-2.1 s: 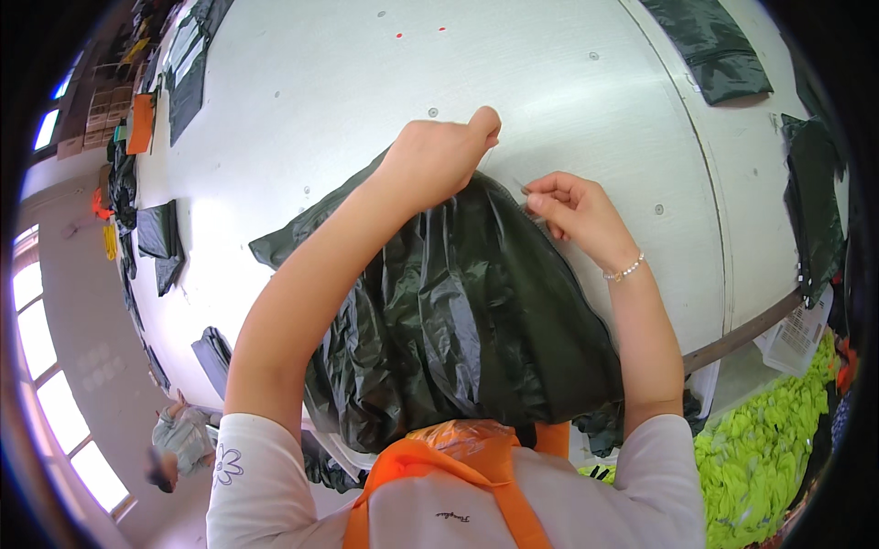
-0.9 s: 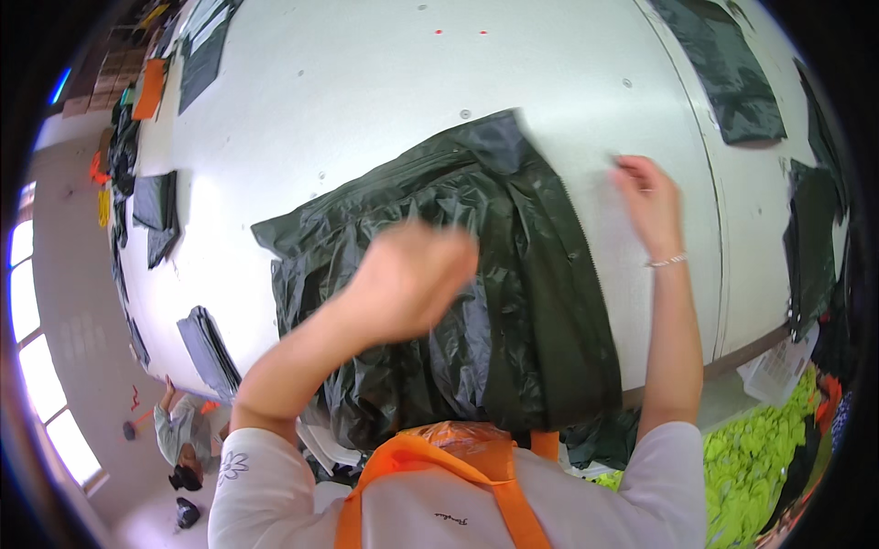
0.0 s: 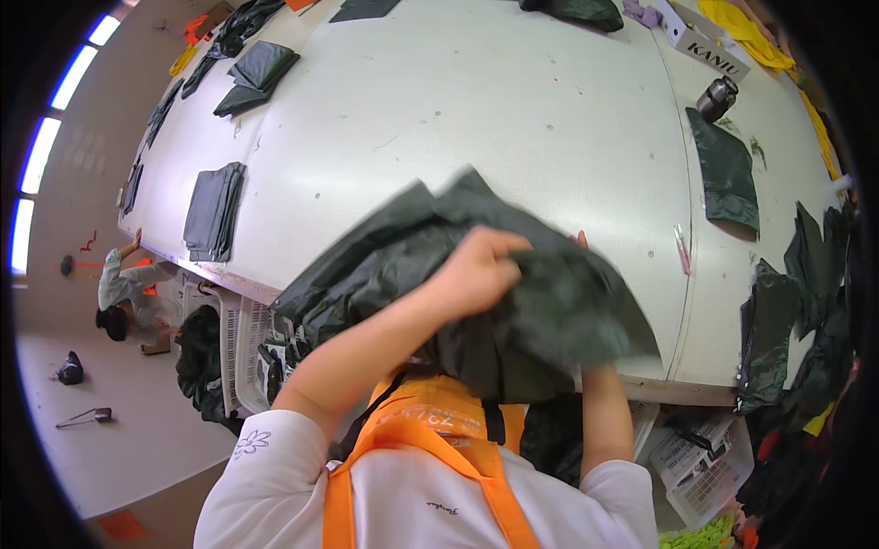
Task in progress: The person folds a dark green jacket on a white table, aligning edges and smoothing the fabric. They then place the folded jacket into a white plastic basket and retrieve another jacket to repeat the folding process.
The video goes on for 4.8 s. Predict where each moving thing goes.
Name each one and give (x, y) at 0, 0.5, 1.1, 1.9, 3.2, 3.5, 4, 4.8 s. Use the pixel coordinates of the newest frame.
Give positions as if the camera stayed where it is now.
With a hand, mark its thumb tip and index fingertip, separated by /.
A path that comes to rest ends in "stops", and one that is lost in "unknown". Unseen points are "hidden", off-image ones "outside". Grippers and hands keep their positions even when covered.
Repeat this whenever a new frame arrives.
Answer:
dark green rain jacket: (494, 302) (436, 519) (411, 474) (434, 221) (443, 188) (475, 189) (478, 186) (477, 177)
small pink thread snips: (681, 248) (681, 248) (681, 248) (681, 248) (681, 248) (683, 243) (584, 237) (575, 221)
left hand: (512, 275)/(539, 266) (343, 527)/(370, 512) (241, 414)/(196, 377) (410, 306)/(401, 270) (465, 247)/(462, 243) (492, 219)/(488, 221) (534, 208)/(528, 212) (546, 209)/(543, 211)
right hand: (555, 269)/(557, 244) (611, 432)/(607, 431) unknown

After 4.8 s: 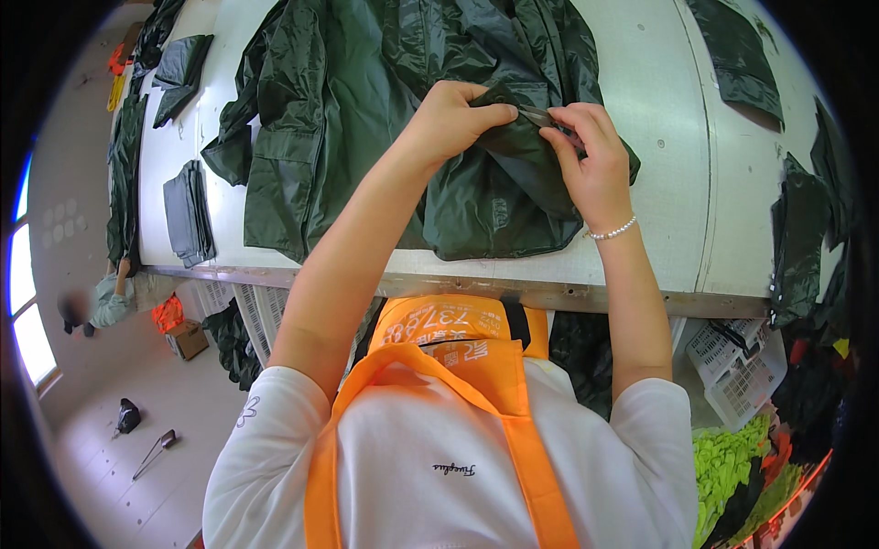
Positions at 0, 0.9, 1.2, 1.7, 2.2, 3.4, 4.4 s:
dark green rain jacket: (412, 96) (406, 130) (412, 126) (413, 132) (415, 139) stops
small pink thread snips: (552, 124) (532, 189) (596, 181) (561, 202) (561, 209) (517, 189) (521, 256)
left hand: (512, 112)/(511, 115) (473, 206)/(477, 197) (494, 199)/(491, 170) (514, 232)/(499, 225) (500, 223)/(491, 220) (491, 230)/(486, 232) (491, 238)/(486, 238)
right hand: (547, 130)/(557, 117) (536, 199)/(538, 184) (583, 168)/(576, 155) (548, 192)/(537, 192) (548, 206)/(551, 202) (517, 194)/(527, 187) (523, 263)/(528, 249)

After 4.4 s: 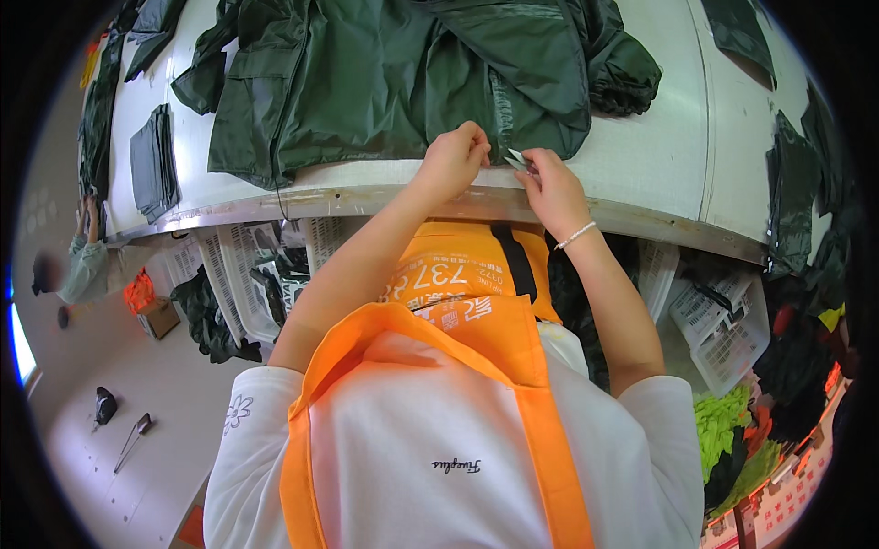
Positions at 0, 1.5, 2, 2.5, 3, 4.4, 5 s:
dark green rain jacket: (405, 55) (393, 64) (397, 46) (375, 31) (410, 29) (331, 35) (306, 50)
small pink thread snips: (521, 162) (535, 162) (533, 76) (511, 96) (538, 105) (378, 79) hidden
left hand: (485, 148)/(479, 148) (444, 174)/(442, 169) (459, 112)/(461, 115) (461, 89)/(462, 94) (485, 108)/(499, 98) (345, 124)/(348, 123) (356, 112)/(357, 113)
right hand: (521, 174)/(527, 159) (545, 163)/(537, 154) (537, 79)/(532, 71) (483, 99)/(489, 100) (509, 101)/(510, 109) (360, 85)/(380, 70) (360, 133)/(373, 124)

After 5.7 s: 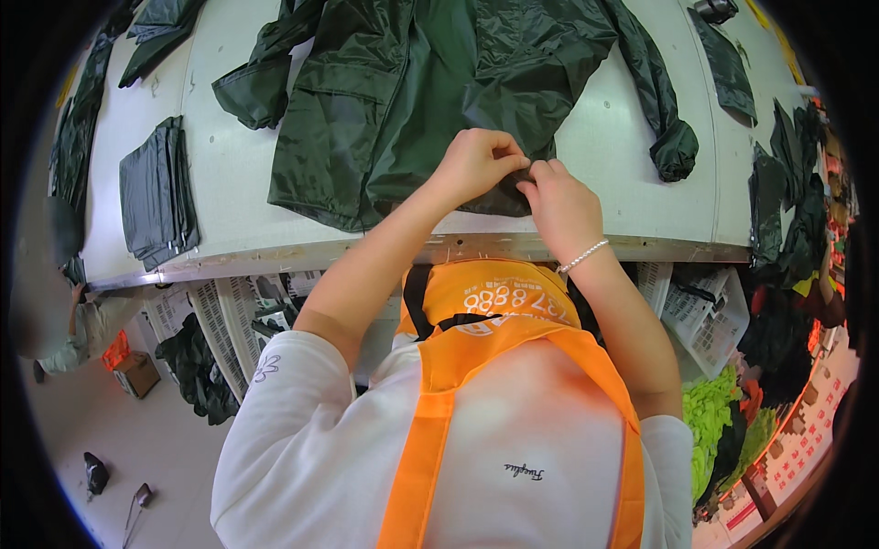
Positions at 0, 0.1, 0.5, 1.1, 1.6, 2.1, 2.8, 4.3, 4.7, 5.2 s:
dark green rain jacket: (446, 75) (446, 76) (441, 73) (448, 73) (451, 69) (448, 69) (450, 70) (456, 52) stops
small pink thread snips: hidden hidden hidden (551, 171) (517, 142) (508, 143) (584, 150) (544, 131) (537, 127) (549, 179)
left hand: (519, 161)/(515, 159) (522, 162)/(518, 161) (526, 163)/(522, 162) (489, 135)/(486, 137) (485, 142)/(486, 142) (477, 152)/(473, 157) (346, 399)/(341, 403) (518, 115)/(513, 113) (501, 111)/(496, 111) (407, 288)/(393, 281)
right hand: (526, 186)/(536, 181) (526, 187)/(538, 183) (529, 186)/(541, 186) (542, 177)/(554, 172) (510, 150)/(524, 141) (506, 148)/(517, 144) (569, 149)/(576, 151) (539, 135)/(550, 128) (537, 133)/(548, 127) (539, 185)/(546, 171)

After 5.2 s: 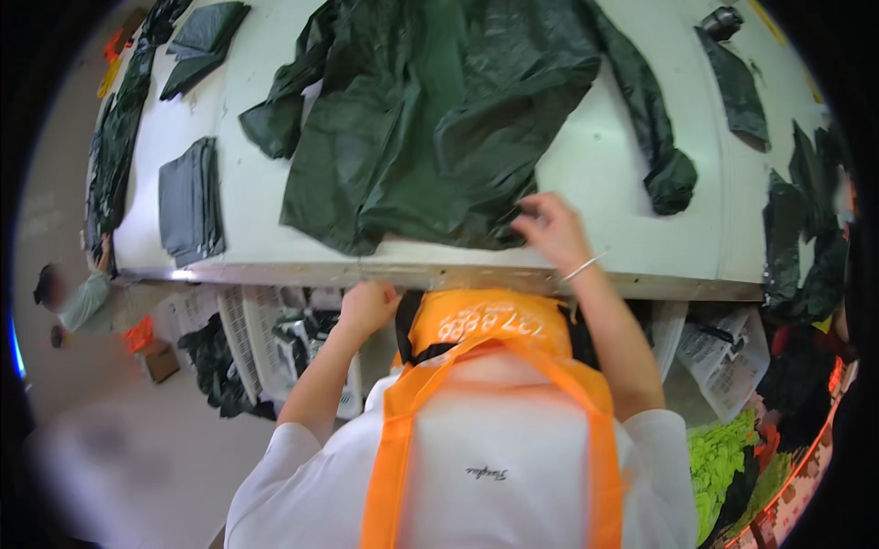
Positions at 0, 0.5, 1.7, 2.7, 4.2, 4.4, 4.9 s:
dark green rain jacket: (433, 103) (477, 76) (587, 99) (599, 117) (636, 129) (647, 132) (687, 136)
small pink thread snips: (530, 213) (612, 231) (711, 220) (719, 231) (733, 252) (732, 252) (724, 244)
left hand: (398, 311)/(387, 303) (448, 214)/(449, 197) (657, 208)/(655, 189) (685, 222)/(677, 204) (674, 217)/(682, 202) (699, 234)/(711, 223) (706, 235)/(720, 236)
right hand: (520, 218)/(528, 205) (606, 224)/(611, 215) (679, 221)/(688, 189) (691, 225)/(703, 222) (717, 241)/(732, 236) (715, 242)/(731, 234) (723, 248)/(723, 238)

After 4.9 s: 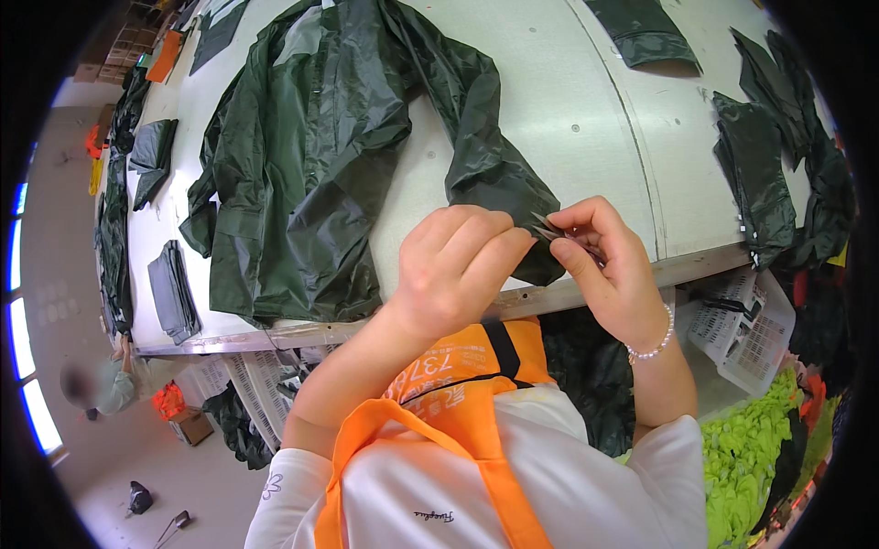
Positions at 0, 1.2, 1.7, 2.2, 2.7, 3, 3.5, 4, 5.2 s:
dark green rain jacket: (316, 165) (297, 189) (313, 186) (281, 212) (295, 223) (285, 230) (266, 246) (306, 192) (231, 231)
small pink thread snips: (560, 236) (549, 240) (562, 222) (338, 292) (314, 305) (304, 317) (290, 324) (342, 288) (270, 237)
left hand: (513, 237)/(516, 234) (511, 263)/(520, 245) (389, 285)/(380, 285) (246, 303)/(225, 287) (296, 332)/(303, 325) (293, 316)/(302, 315) (277, 318)/(286, 313) (286, 334)/(294, 336) (214, 332)/(234, 274)
right hand: (555, 244)/(558, 228) (559, 251)/(558, 233) (545, 219)/(546, 201) (335, 291)/(327, 272) (305, 306)/(315, 292) (301, 325)/(305, 311) (289, 327)/(288, 318) (329, 298)/(337, 272) (260, 227)/(270, 241)

